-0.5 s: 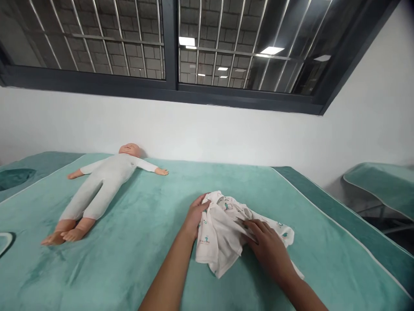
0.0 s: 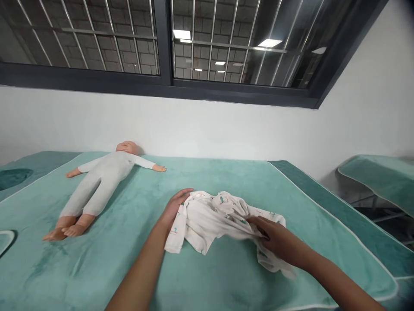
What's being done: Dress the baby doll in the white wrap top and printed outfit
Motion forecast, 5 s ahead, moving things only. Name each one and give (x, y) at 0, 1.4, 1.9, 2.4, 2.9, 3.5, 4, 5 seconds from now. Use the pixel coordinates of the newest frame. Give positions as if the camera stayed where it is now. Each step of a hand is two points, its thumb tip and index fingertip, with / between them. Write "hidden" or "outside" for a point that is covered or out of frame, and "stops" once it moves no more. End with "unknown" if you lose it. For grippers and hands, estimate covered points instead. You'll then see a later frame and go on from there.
white wrap top with printed sleeves: (208, 220) (212, 227) (208, 219) (194, 186) (192, 201) (189, 208) (184, 199) (183, 191)
crumpled printed baby outfit: (272, 223) (288, 219) stops
left hand: (191, 193)/(192, 190) (174, 199)/(174, 195) (176, 187)/(183, 186) (152, 161)/(168, 153) (136, 175)/(141, 169) (155, 177)/(153, 178) (169, 180)/(173, 176) (177, 181)/(173, 168)
right hand: (264, 237)/(246, 222) (249, 220)/(248, 213) (210, 189)/(209, 189) (224, 156)/(218, 146) (243, 174)/(233, 171) (216, 179)/(218, 180) (191, 181)/(190, 179) (191, 179)/(191, 163)

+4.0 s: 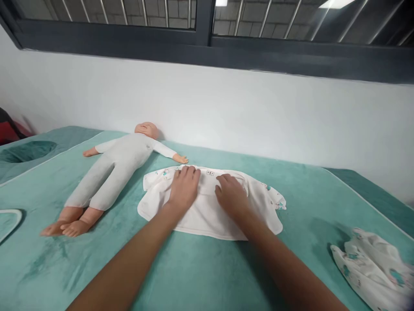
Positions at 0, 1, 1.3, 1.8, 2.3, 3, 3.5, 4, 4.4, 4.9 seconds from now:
white wrap top with printed sleeves: (209, 206) (209, 195) (207, 196) (207, 199) (207, 196) (211, 201) (212, 205) (210, 204) stops
left hand: (192, 178)/(197, 172) (202, 181)/(199, 163) (200, 179)/(196, 167) (197, 177)/(195, 173) (194, 208)/(194, 193) (168, 229)/(176, 229) (168, 233)/(173, 237) (148, 178)/(140, 174) (143, 174)/(140, 169) (158, 181)/(161, 177)
right hand: (221, 184)/(219, 180) (220, 180)/(224, 160) (215, 179)/(220, 166) (215, 177)/(220, 168) (214, 210)/(216, 191) (246, 237)/(244, 235) (248, 240)/(248, 245) (274, 195)/(276, 195) (280, 193)/(280, 190) (272, 197)/(271, 186)

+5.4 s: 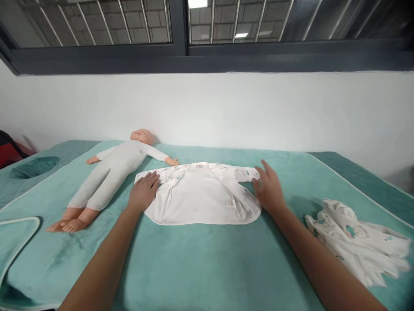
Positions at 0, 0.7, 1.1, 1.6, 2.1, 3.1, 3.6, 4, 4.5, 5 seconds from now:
white wrap top with printed sleeves: (202, 195) (202, 195) (202, 195) (202, 195) (199, 195) (205, 189) (193, 197) stops
left hand: (158, 182)/(161, 177) (156, 181)/(156, 176) (175, 181)/(175, 172) (176, 179)/(180, 176) (174, 166)/(172, 168) (146, 202)/(147, 193) (154, 201)/(150, 195) (163, 209)/(150, 199) (173, 215)/(166, 202) (159, 215)/(158, 207)
right hand: (253, 179)/(252, 168) (245, 176)/(248, 170) (247, 176)/(249, 171) (223, 183)/(220, 174) (220, 188)/(217, 179) (175, 183)/(173, 178) (172, 173)/(174, 175) (175, 164)/(176, 166) (181, 163)/(178, 164) (176, 166)/(175, 168)

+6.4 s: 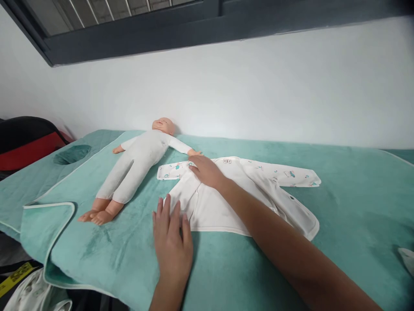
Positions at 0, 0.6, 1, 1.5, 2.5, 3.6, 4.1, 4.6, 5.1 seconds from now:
baby doll with white cloth body: (146, 150) (146, 150) (146, 150) (146, 150) (146, 150) (141, 148) (133, 147) (187, 158) (237, 184)
white wrap top with printed sleeves: (220, 203) (220, 203) (220, 203) (230, 201) (221, 200) stops
left hand: (183, 217)/(180, 202) (176, 233)/(177, 233) (176, 233)/(177, 230) (180, 232)/(181, 229) (185, 231)/(186, 229) (114, 177)/(115, 171) (114, 162)/(125, 164) (159, 193)/(167, 181) (229, 220)/(221, 203)
right hand: (190, 167)/(187, 161) (171, 232)/(151, 218) (257, 180)/(261, 167) (288, 195)/(291, 198) (244, 188)/(246, 173) (161, 140)/(171, 135) unknown

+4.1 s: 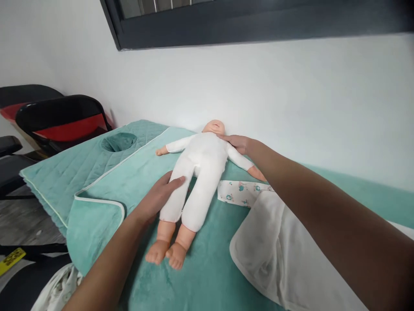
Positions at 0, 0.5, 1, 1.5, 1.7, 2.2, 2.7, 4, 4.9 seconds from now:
baby doll with white cloth body: (204, 157) (325, 209) (383, 264) (376, 273) (369, 273) (394, 284) (406, 289) (390, 265) (408, 280)
white wrap top with printed sleeves: (294, 255) (294, 255) (294, 255) (294, 255) (275, 264) (272, 251) (274, 251) (265, 248) (402, 310)
left hand: (186, 175)/(188, 175) outside/(296, 244) outside/(368, 299) (311, 230)/(308, 235) (307, 231)/(307, 229) (277, 212)/(274, 208) (282, 204)/(272, 196) (285, 212)/(268, 204) (336, 214)/(320, 220)

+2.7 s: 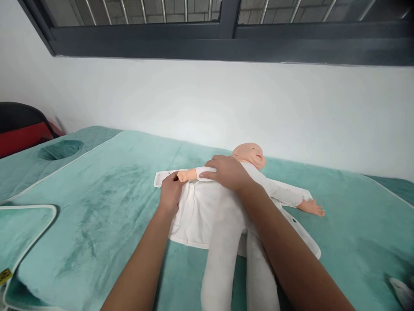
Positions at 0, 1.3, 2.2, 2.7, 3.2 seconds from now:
baby doll with white cloth body: (236, 207) (242, 200) (232, 201) (228, 200) (238, 204)
white wrap top with printed sleeves: (199, 216) (197, 217) (261, 229) (267, 234) (267, 229)
left hand: (189, 177)/(188, 173) (196, 183)/(189, 181) (206, 173)/(203, 181) (223, 184)/(219, 183) (230, 182)/(227, 173)
right hand: (200, 172)/(206, 174) (265, 158)/(265, 178) (234, 163)/(228, 169) (247, 171)/(243, 179) (275, 180)/(271, 191)

